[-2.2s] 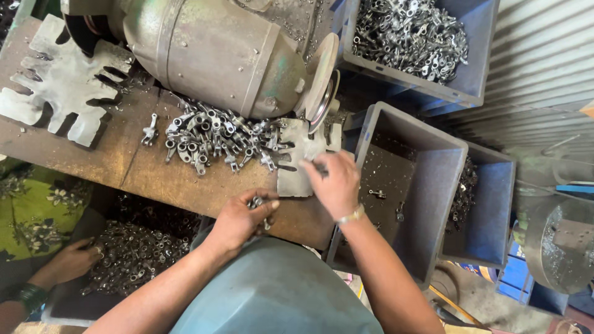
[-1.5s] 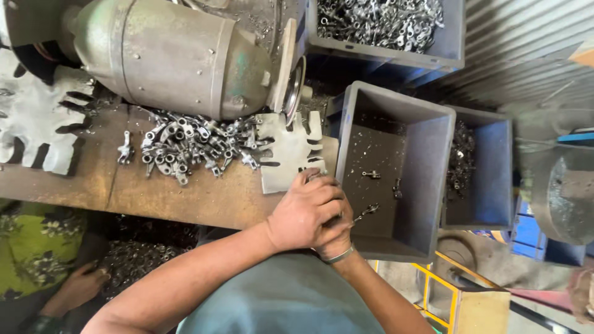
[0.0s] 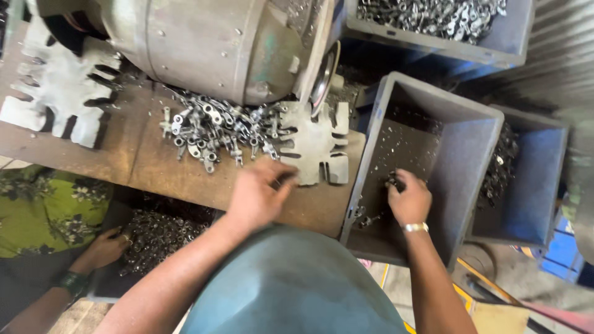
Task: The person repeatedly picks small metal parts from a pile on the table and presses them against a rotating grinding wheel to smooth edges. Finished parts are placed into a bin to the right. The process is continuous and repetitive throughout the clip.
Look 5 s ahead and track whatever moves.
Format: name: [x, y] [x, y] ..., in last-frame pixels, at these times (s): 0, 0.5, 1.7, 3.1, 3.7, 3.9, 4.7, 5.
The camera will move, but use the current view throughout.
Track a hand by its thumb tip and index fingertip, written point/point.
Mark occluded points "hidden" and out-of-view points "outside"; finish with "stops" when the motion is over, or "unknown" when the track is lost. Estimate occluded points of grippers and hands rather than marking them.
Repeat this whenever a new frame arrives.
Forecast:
small black-handled tool: [397, 183] [329, 186] [327, 156] [327, 132] [334, 206] [313, 201] [328, 143] [329, 134]
small metal rocker arm: [392, 180] [315, 174] [304, 143] [307, 119] [308, 199] hidden hidden hidden
small metal rocker arm: hidden hidden hidden hidden [256, 171] [290, 190] [316, 129] [314, 118]
left hand: [293, 177]/[293, 165] [312, 170]/[313, 162] [243, 146]/[232, 136] [256, 169]/[249, 153] [252, 174]/[251, 165] [287, 188]/[286, 183] [223, 173]/[212, 158] [221, 170]/[210, 156]
right hand: [388, 181]/[396, 164] [320, 181]/[327, 168] [304, 151]/[321, 151] [307, 122]/[325, 124] [317, 206]/[329, 197] [299, 202]/[310, 184] [307, 139]/[326, 134] [307, 125]/[327, 124]

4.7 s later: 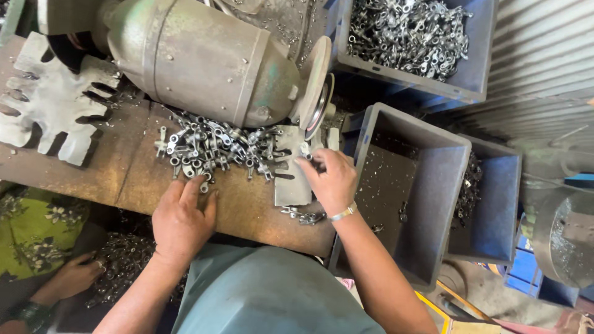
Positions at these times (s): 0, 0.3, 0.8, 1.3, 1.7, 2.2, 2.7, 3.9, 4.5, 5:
small black-handled tool: [317, 165] [319, 156] [333, 199] [308, 223] [320, 169] [321, 157] [320, 178] [319, 210] [322, 174] [319, 156]
small metal rocker arm: [306, 151] [305, 142] [314, 192] hidden hidden hidden hidden hidden hidden hidden
small metal rocker arm: [205, 184] [204, 183] [197, 191] [291, 211] [307, 155] [307, 143] [307, 163] hidden hidden hidden
small metal rocker arm: hidden hidden hidden hidden hidden hidden hidden hidden [307, 161] [306, 141]
left hand: [214, 193]/[203, 178] [212, 190]/[201, 176] [204, 192]/[199, 181] [285, 202]/[287, 205] [282, 197]/[279, 186] [281, 218]/[279, 208] [276, 211]/[275, 196] [272, 165]/[263, 164] [287, 188]/[282, 179] [279, 210]/[276, 204]
right hand: [298, 160]/[316, 156] [298, 148]/[318, 147] [312, 202]/[328, 195] [289, 223]/[299, 207] [301, 165]/[316, 156] [301, 150]/[319, 148] [303, 171]/[319, 169] [299, 204]/[311, 190] [302, 170]/[316, 164] [300, 145]/[317, 146]

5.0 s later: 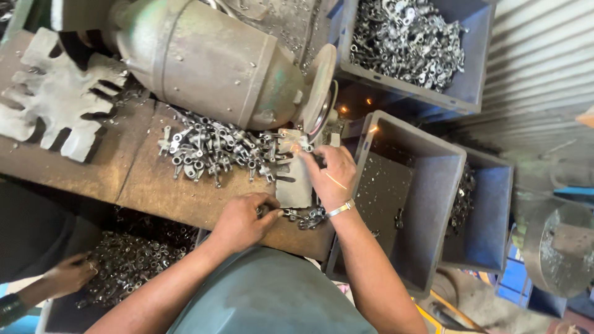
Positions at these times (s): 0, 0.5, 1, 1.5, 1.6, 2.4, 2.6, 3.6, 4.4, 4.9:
small black-handled tool: [319, 161] [313, 195] [307, 233] [304, 222] [310, 222] [320, 172] [319, 165] [309, 221] [306, 216] [316, 185]
small metal rocker arm: [306, 146] [280, 192] hidden hidden hidden hidden hidden hidden hidden hidden
small metal rocker arm: hidden hidden hidden hidden hidden hidden hidden hidden [228, 187] [297, 173]
left hand: [278, 213]/[275, 207] [283, 201]/[279, 184] [241, 171]/[242, 187] [205, 126]/[201, 119] [213, 140]/[208, 126] [293, 198]/[291, 189] [288, 210]/[287, 203] [257, 188]/[259, 199] [245, 182]/[239, 174] [291, 182]/[289, 172]
right hand: [300, 150]/[317, 151] [294, 208]/[295, 205] [290, 225]/[297, 223] [288, 215]/[298, 214] [290, 213]/[302, 210] [300, 166]/[316, 155] [300, 155]/[316, 155] [293, 212]/[302, 208] [288, 210]/[298, 199] [301, 182]/[312, 173]

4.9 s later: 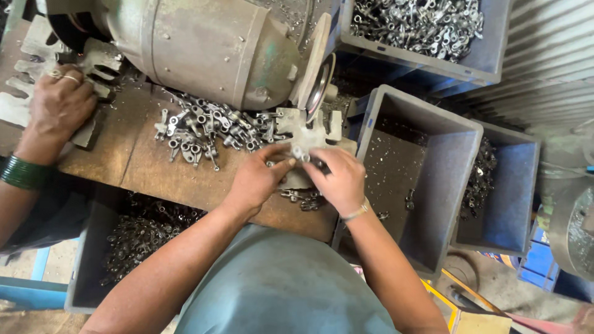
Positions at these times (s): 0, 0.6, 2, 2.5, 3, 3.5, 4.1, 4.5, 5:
small black-handled tool: [319, 165] [314, 147] [328, 205] [312, 202] [276, 150] [268, 151] [294, 176] [307, 169] [319, 144]
small metal rocker arm: [300, 154] [306, 131] hidden hidden hidden hidden hidden hidden hidden
handful of metal rocker arms: hidden hidden [237, 185] [227, 118] [219, 126] hidden hidden hidden hidden
small metal rocker arm: hidden hidden hidden hidden hidden hidden hidden [292, 150] [308, 129]
handful of metal rocker arms: hidden hidden hidden hidden hidden hidden [234, 146] [259, 148] [270, 174]
left hand: [293, 163]/[292, 153] [285, 183]/[285, 178] [248, 171]/[247, 168] [238, 118]/[221, 102] [241, 123]/[235, 122] [244, 147]/[237, 134] [242, 147]/[237, 141] [280, 149]/[277, 147] [289, 179]/[286, 177]
right hand: [303, 163]/[314, 153] [295, 136]/[314, 136] [311, 194]/[319, 191] [296, 194]/[302, 191] [260, 147]/[268, 125] [261, 143]/[258, 127] [285, 168]/[287, 154] [292, 160]/[301, 150] [301, 135]/[318, 135]

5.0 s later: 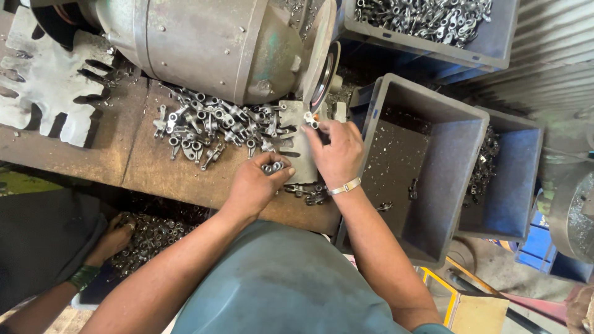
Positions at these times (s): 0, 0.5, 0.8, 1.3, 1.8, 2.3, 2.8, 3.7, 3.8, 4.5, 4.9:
small black-handled tool: [323, 136] [323, 146] [320, 155] [312, 172] [305, 190] [322, 135] [307, 143] [278, 157] [283, 158] [319, 171] [322, 161]
small metal rocker arm: [311, 121] [313, 131] [304, 175] hidden hidden hidden hidden hidden hidden hidden hidden
handful of metal rocker arms: [273, 168] [269, 181] [277, 168] [263, 189] [269, 185] [274, 178] [273, 174] [238, 208] [239, 209] [267, 165] [289, 189]
small metal rocker arm: hidden hidden hidden [286, 189] [293, 177] [310, 120] [315, 138] hidden hidden hidden hidden
small metal rocker arm: hidden hidden hidden hidden hidden hidden hidden hidden hidden [275, 160] [302, 146]
left hand: [292, 172]/[289, 170] [293, 173]/[285, 174] [296, 174]/[296, 160] [280, 182]/[280, 180] [287, 179]/[291, 172] [291, 183]/[292, 178] [293, 180]/[294, 170] [233, 186]/[238, 181] [238, 188]/[242, 183] [281, 168]/[277, 158] [296, 163]/[304, 152]
right hand: [304, 127]/[321, 127] [302, 141]/[322, 142] [305, 181]/[310, 181] [289, 200]/[291, 196] [292, 183]/[303, 178] [307, 130]/[322, 130] [313, 149]/[326, 150] [268, 160]/[275, 141] [264, 156]/[270, 139] [301, 162]/[305, 143] [306, 155]/[318, 140]

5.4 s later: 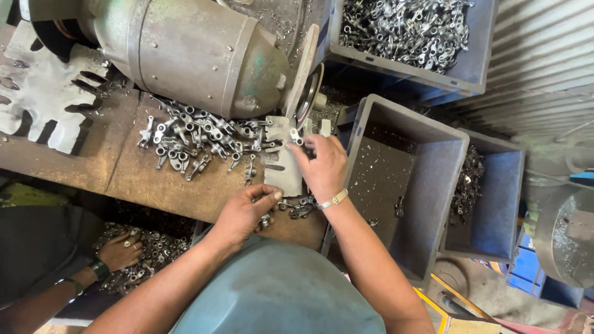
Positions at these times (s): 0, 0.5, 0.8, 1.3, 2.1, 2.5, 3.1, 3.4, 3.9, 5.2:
small black-handled tool: [307, 151] [312, 154] hidden hidden [300, 191] [310, 146] [305, 200] hidden hidden hidden
handful of metal rocker arms: [265, 213] [254, 214] [259, 191] [258, 213] [262, 203] [262, 222] [263, 217] [221, 216] [221, 220] hidden
small metal rocker arm: [296, 137] [298, 140] [290, 182] hidden hidden hidden hidden hidden hidden hidden
small metal rocker arm: hidden hidden hidden [275, 205] [284, 181] [296, 133] [270, 196] hidden hidden hidden
left hand: [279, 195]/[282, 198] [275, 209]/[273, 208] [281, 194]/[280, 180] [265, 197]/[269, 201] [274, 199]/[277, 188] [278, 214]/[282, 208] [271, 199]/[277, 189] [220, 199]/[225, 192] [226, 205]/[227, 200] unknown
right hand: [287, 144]/[306, 139] [289, 150]/[308, 150] [298, 195]/[302, 193] [282, 219]/[279, 213] [286, 187]/[298, 180] [288, 142]/[306, 137] [289, 203]/[298, 192] [289, 227]/[298, 204] [276, 236]/[278, 218] [282, 225]/[279, 213]

